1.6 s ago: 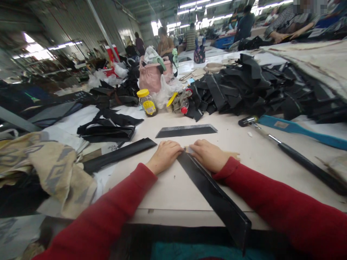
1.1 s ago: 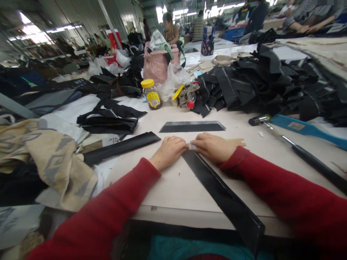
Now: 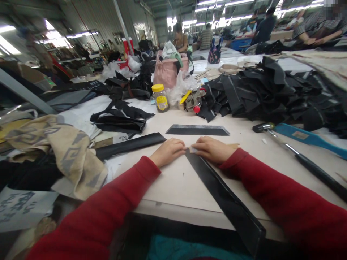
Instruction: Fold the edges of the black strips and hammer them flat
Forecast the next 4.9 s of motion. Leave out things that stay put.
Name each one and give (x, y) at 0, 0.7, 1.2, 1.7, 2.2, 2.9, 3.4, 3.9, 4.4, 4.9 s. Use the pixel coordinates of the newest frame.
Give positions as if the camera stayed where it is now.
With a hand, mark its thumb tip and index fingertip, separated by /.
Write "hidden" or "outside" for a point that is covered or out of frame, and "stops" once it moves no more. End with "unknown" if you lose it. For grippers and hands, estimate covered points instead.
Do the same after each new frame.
black folded strip: (222, 196) (219, 191) (220, 181) (219, 177) (217, 176) (217, 179) (219, 178) (218, 179) (219, 180) (216, 178)
flat wooden tool with grey tip: (214, 148) (224, 147) (227, 147) stops
black-handled hammer: (298, 156) (298, 156) (300, 155) (256, 175) (241, 168) (270, 188) (288, 200) (256, 179) (246, 171) (271, 143)
left hand: (185, 152)/(185, 152) (182, 152)/(183, 149) (196, 156)/(197, 150) (195, 158)/(196, 150) (195, 160)/(198, 156) (193, 161)/(201, 158) (193, 161)/(201, 158) (193, 161)/(199, 160) (194, 160)/(195, 160) (185, 151)/(186, 141)
right hand: (195, 152)/(191, 150) (234, 143)/(229, 133) (301, 158)/(292, 150) (259, 180)/(247, 166) (249, 180)/(235, 164) (286, 211)/(265, 185) (299, 223)/(277, 192) (262, 193)/(247, 173) (251, 182)/(239, 165) (271, 150)/(268, 140)

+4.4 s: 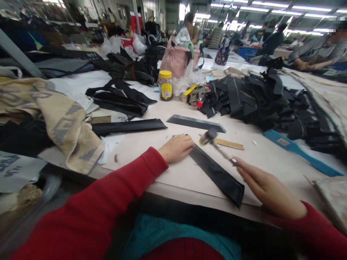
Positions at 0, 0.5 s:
black-handled hammer: (236, 162) (260, 144)
left hand: (192, 149)/(192, 149) (184, 140)/(186, 131)
right hand: (239, 171)/(231, 157) (259, 149)/(257, 141)

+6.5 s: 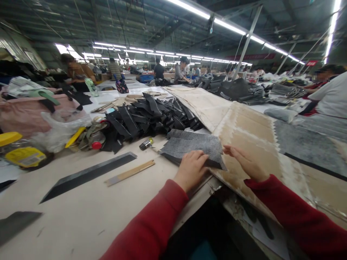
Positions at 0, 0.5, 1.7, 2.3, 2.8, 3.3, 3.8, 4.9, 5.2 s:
stack of grey-backed strips: (194, 148) (194, 149) hidden (183, 150) stops
grey-backed black strip: (192, 152) (193, 150) (65, 196) (100, 219) (100, 217) stops
thin black trapezoid strip: (89, 176) (89, 176) (89, 176) (89, 176) (89, 176) (91, 174) (47, 168) outside outside
left hand: (208, 168)/(209, 157) (199, 151)/(200, 151) (62, 205)/(76, 194) (122, 223)/(127, 218) (117, 168)/(119, 169) (118, 164)/(120, 165) (1, 161)/(14, 165) outside outside
right hand: (232, 150)/(224, 147) (224, 153)/(217, 151) unknown

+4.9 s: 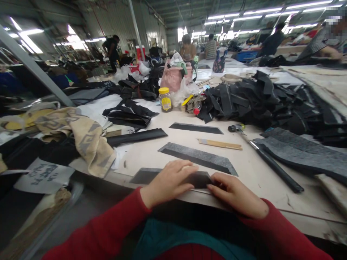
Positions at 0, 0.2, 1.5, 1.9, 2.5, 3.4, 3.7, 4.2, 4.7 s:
thin black trapezoid strip: (173, 178) (191, 178) (195, 156) (197, 156) (194, 156) (195, 157) (192, 154) (195, 155) (195, 156)
left hand: (192, 188)/(197, 174) (173, 181)/(180, 173) (165, 147)/(168, 141) (165, 148)/(168, 141) (165, 147)/(168, 144) (170, 148)/(169, 150) (216, 161)/(221, 164) (226, 169)/(229, 167) (227, 170)/(229, 167)
right hand: (209, 185)/(215, 192) (224, 185)/(227, 193) (220, 161)/(224, 163) (220, 161)/(224, 164) (220, 161)/(224, 165) (229, 172)/(223, 169) (231, 175)/(223, 168) (242, 176)/(236, 169) (238, 174)/(234, 170)

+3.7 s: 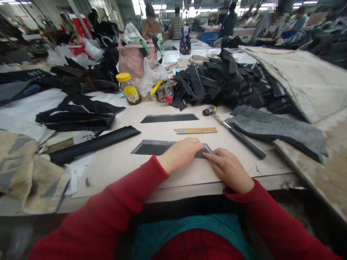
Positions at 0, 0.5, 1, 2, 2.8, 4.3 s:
grey-backed black strip: (171, 147) (171, 147) (174, 148) (172, 148) (172, 149) (170, 155)
thin black trapezoid strip: (171, 149) (173, 150) (174, 151) (172, 151) (172, 151) (170, 157)
left hand: (196, 151)/(201, 152) (206, 156)/(208, 153) (207, 157)/(209, 152) (206, 157)/(211, 153) (207, 155)/(206, 154) (200, 149)/(201, 145)
right hand: (211, 161)/(203, 156) (220, 159)/(215, 153) (217, 158)/(213, 154) (220, 166)/(212, 159) (220, 166)/(213, 161) (210, 151)/(206, 149)

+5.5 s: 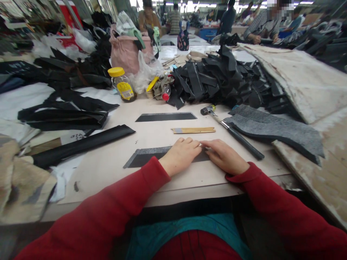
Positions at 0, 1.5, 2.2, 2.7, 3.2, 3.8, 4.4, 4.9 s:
flat wooden tool with grey tip: (194, 131) (194, 131) (194, 130) (224, 168) (221, 164) (212, 156) (204, 148) (205, 153)
grey-backed black strip: (166, 155) (175, 150) (177, 150) (179, 158) (179, 157) (180, 158) (181, 158) (183, 171)
thin black trapezoid strip: (166, 157) (174, 152) (176, 152) (178, 159) (178, 158) (179, 160) (180, 159) (182, 173)
left hand: (198, 153)/(201, 151) (191, 160)/(195, 158) (190, 164)/(199, 161) (193, 177)/(203, 173) (191, 177)/(202, 175) (184, 165)/(191, 165) (179, 163)/(182, 157) (178, 170)/(184, 168)
right hand: (209, 152)/(199, 144) (207, 160)/(197, 160) (195, 133)/(185, 127) (221, 175)/(209, 164) (208, 167)/(201, 162) (198, 159)/(194, 154) (190, 151)/(187, 148) (188, 156)/(186, 153)

